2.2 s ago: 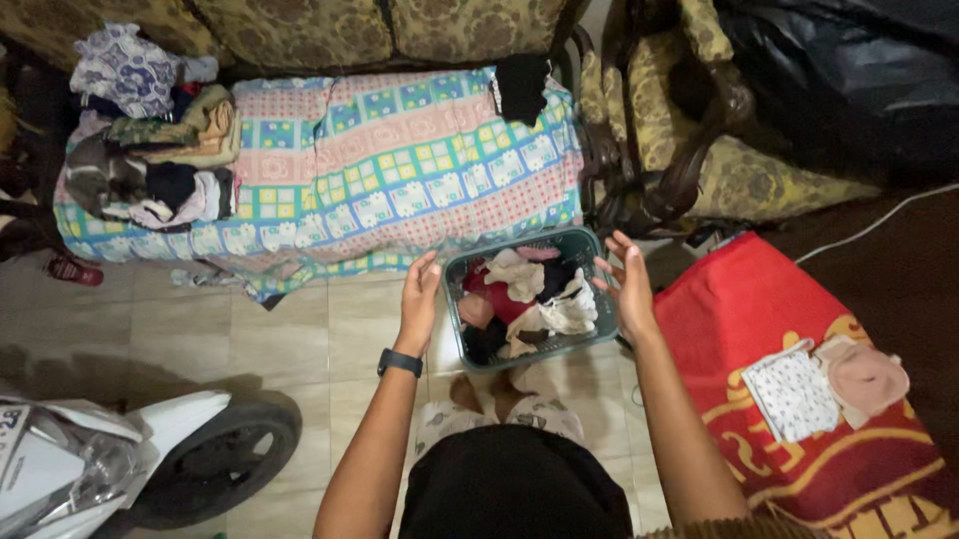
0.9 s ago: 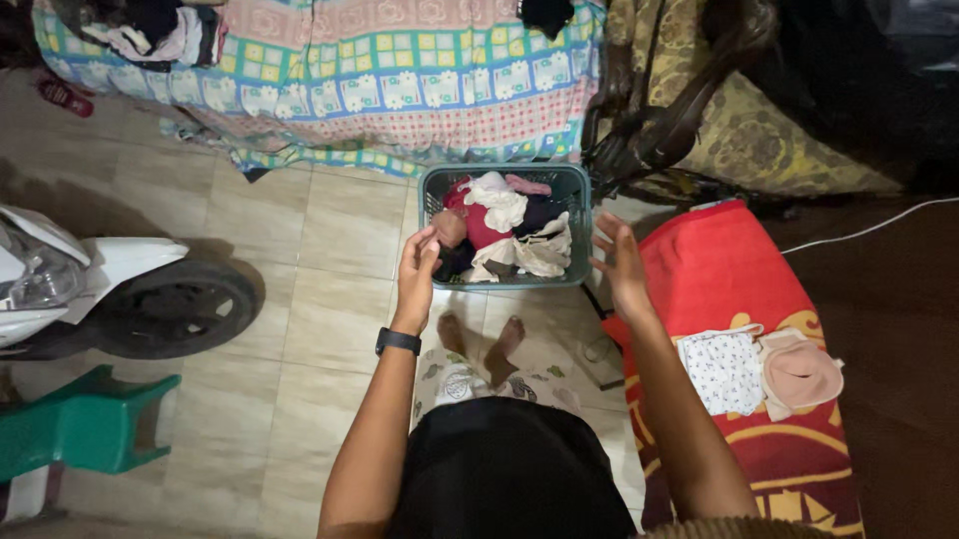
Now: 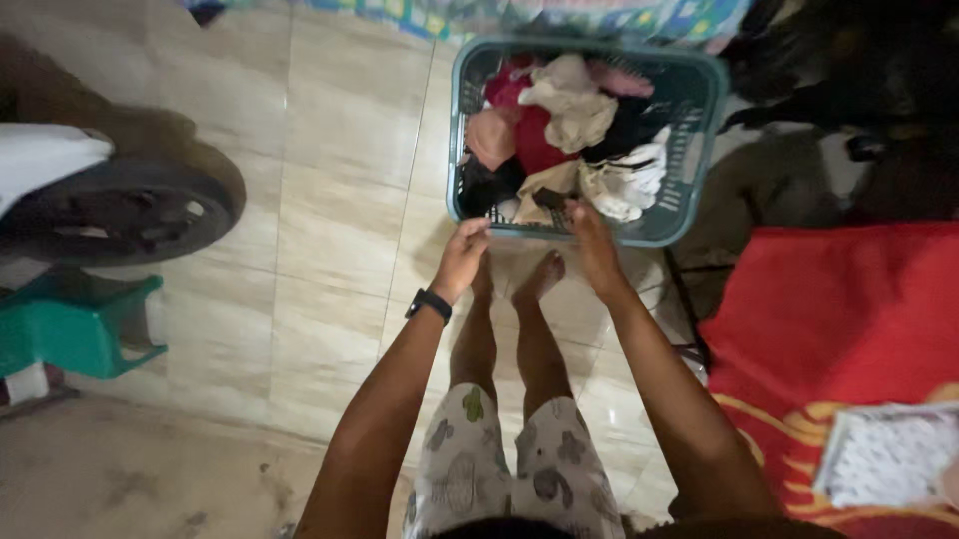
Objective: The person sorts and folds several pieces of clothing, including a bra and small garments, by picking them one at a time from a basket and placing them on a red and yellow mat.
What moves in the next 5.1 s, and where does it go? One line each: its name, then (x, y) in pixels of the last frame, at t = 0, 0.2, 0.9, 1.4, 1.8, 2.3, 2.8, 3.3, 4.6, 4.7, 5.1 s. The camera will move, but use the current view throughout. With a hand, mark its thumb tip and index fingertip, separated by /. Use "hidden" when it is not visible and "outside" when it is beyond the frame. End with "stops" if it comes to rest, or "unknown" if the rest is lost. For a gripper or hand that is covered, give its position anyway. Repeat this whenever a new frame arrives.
dusty pink bra: (490, 138) (490, 138) (492, 133) (487, 148) (496, 180) (581, 273) outside hidden hidden hidden hidden
left hand: (486, 238)/(488, 223) (490, 228)/(492, 218) (493, 155)/(481, 153) (480, 162)/(497, 168) (492, 203)/(495, 201) (522, 261)/(531, 229) (641, 379)/(673, 279) outside outside outside outside
right hand: (581, 211)/(566, 202) (549, 210)/(544, 209) (516, 155)/(518, 150) (510, 172)/(502, 167) (526, 221)/(509, 215) (630, 251)/(601, 249) (914, 475)/(916, 403) outside outside outside outside

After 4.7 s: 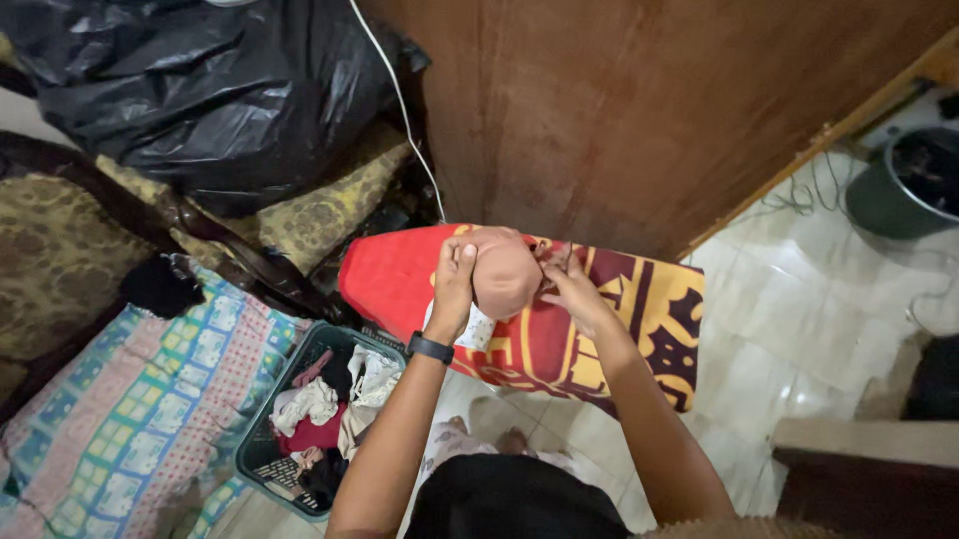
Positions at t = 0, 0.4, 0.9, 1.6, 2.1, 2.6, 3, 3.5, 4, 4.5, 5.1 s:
dusty pink bra: (503, 273) (525, 268) (563, 285) (621, 276) (607, 296) (599, 296) (592, 291) (596, 273) (586, 254) (608, 272) (544, 290)
left hand: (470, 246)/(476, 241) (500, 231)/(505, 229) (540, 264)/(545, 259) (603, 287)/(599, 246) (611, 305)/(600, 255) (600, 275)/(603, 265) (600, 264)/(601, 257) (596, 265)/(576, 220) (568, 256)/(563, 229) (586, 302)/(592, 275) (506, 280)/(535, 273)
right hand: (547, 265)/(552, 247) (573, 256)/(558, 254) (584, 272)/(599, 263) (663, 237)/(650, 248) (687, 249)/(667, 250) (647, 264)/(642, 285) (611, 304)/(599, 324) (613, 311)/(601, 302) (604, 301)/(587, 301) (633, 266)/(602, 260) (577, 293)/(564, 284)

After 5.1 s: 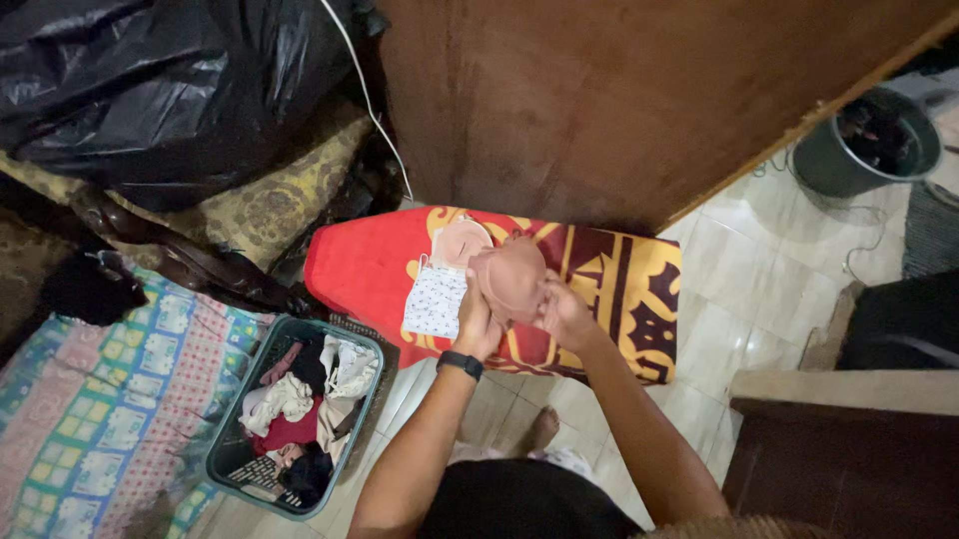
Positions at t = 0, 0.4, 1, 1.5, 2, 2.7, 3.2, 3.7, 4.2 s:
dusty pink bra: (511, 279) (482, 293) (455, 249) (455, 234) (456, 235) stops
left hand: (471, 272)/(501, 262) (449, 292)/(437, 279) (424, 242)/(429, 239) (446, 240)/(437, 218) (461, 238)/(440, 222) (418, 252)/(407, 242) (337, 327)/(329, 314) (271, 452)/(273, 432) (271, 504)/(273, 492)
right hand: (545, 281)/(531, 272) (512, 299)/(524, 281) (476, 239)/(474, 238) (471, 235)/(469, 211) (465, 239)/(474, 220) (463, 234)/(469, 215) (400, 266)/(393, 248) (318, 361)/(307, 348) (287, 427)/(280, 421)

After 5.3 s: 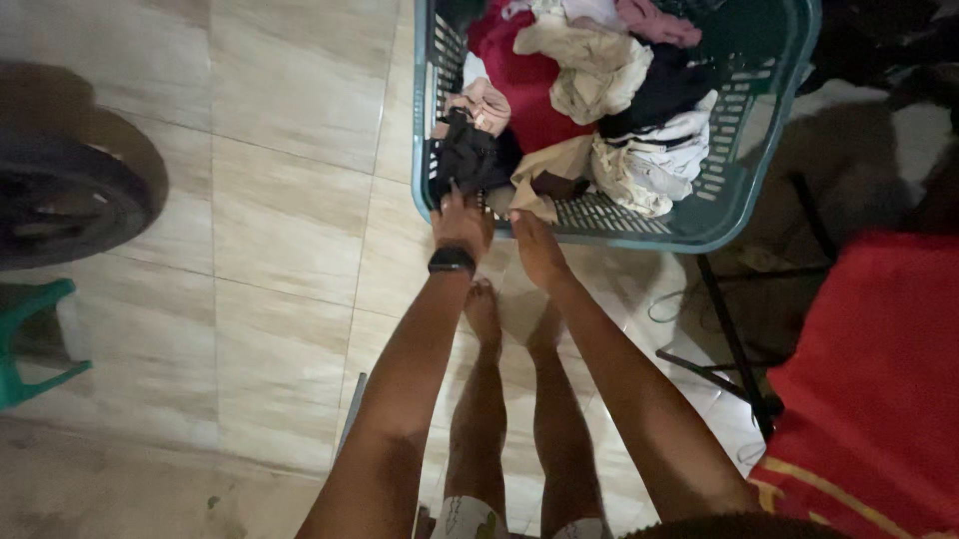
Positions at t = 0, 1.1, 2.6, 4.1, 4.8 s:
small black garment: (468, 154) (716, 344) hidden hidden hidden
left hand: (490, 213)/(476, 196) outside/(851, 368) unknown
right hand: (516, 218)/(511, 214) (781, 500)/(749, 348) unknown

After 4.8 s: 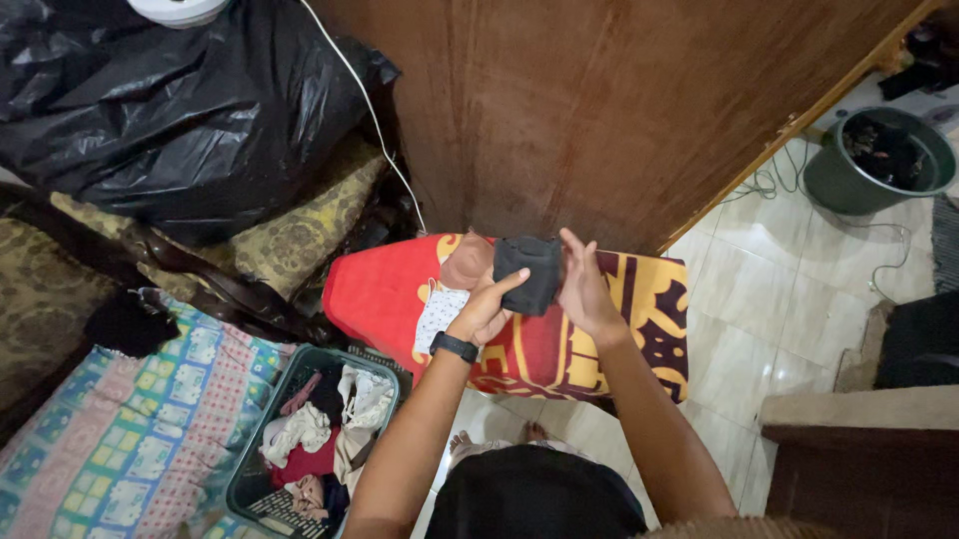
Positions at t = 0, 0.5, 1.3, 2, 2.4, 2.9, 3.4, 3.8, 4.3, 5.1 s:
small black garment: (527, 274) (520, 293) (484, 273) (474, 274) (469, 262) (473, 289) stops
left hand: (525, 275)/(528, 256) (526, 293)/(516, 274) (467, 276)/(460, 283) (461, 285)/(461, 291) (458, 286)/(458, 290) (439, 291)/(446, 298) (383, 320)/(377, 308) (305, 424)/(298, 403) outside outside
right hand: (594, 248)/(561, 236) (538, 283)/(519, 280) (491, 262)/(501, 244) (463, 284)/(469, 252) (462, 284)/(465, 246) (464, 273)/(469, 244) (455, 264)/(450, 246) (390, 307)/(377, 296) (312, 402)/(302, 394) (317, 458)/(313, 458)

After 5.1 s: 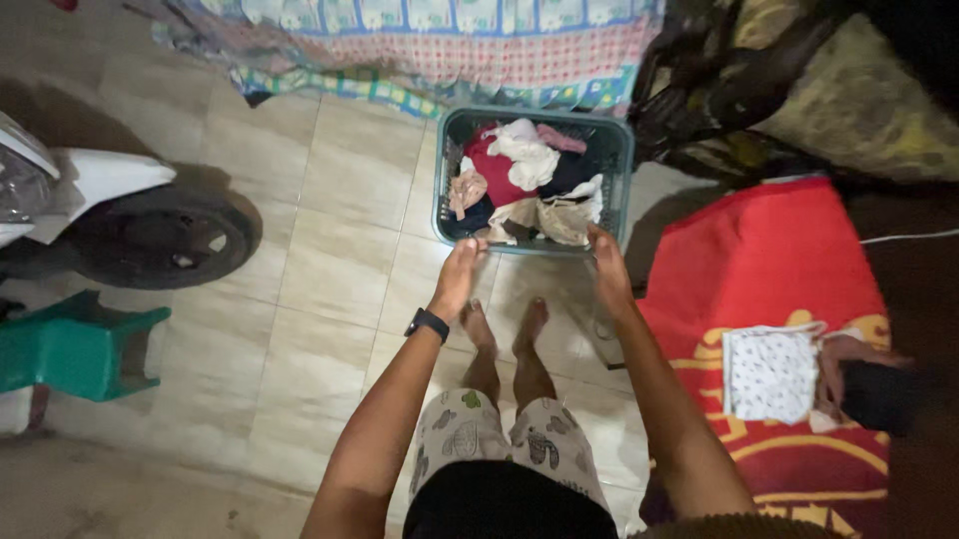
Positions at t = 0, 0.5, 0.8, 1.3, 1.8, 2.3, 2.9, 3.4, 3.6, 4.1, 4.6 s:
small beige garment: (512, 219) (512, 219) (512, 219) (522, 225) (522, 226) (520, 236) (507, 232) (518, 265) (539, 265) (649, 281) (664, 406)
left hand: (470, 245)/(485, 245) (484, 247)/(486, 246) (491, 248)/(494, 243) (498, 251)/(502, 248) (496, 249)/(502, 245) (494, 234)/(500, 223) (512, 226)/(493, 192) (531, 230)/(523, 214) (554, 244)/(560, 234) (745, 297)/(777, 284) (830, 496)/(820, 501)
right hand: (606, 240)/(590, 225) (557, 238)/(552, 234) (528, 251)/(527, 253) (513, 249)/(513, 238) (510, 255)/(517, 232) (527, 238)/(527, 235) (510, 230)/(506, 230) (561, 230)/(542, 235) (615, 243)/(578, 236) (658, 301)/(614, 286) (761, 418)/(735, 369)

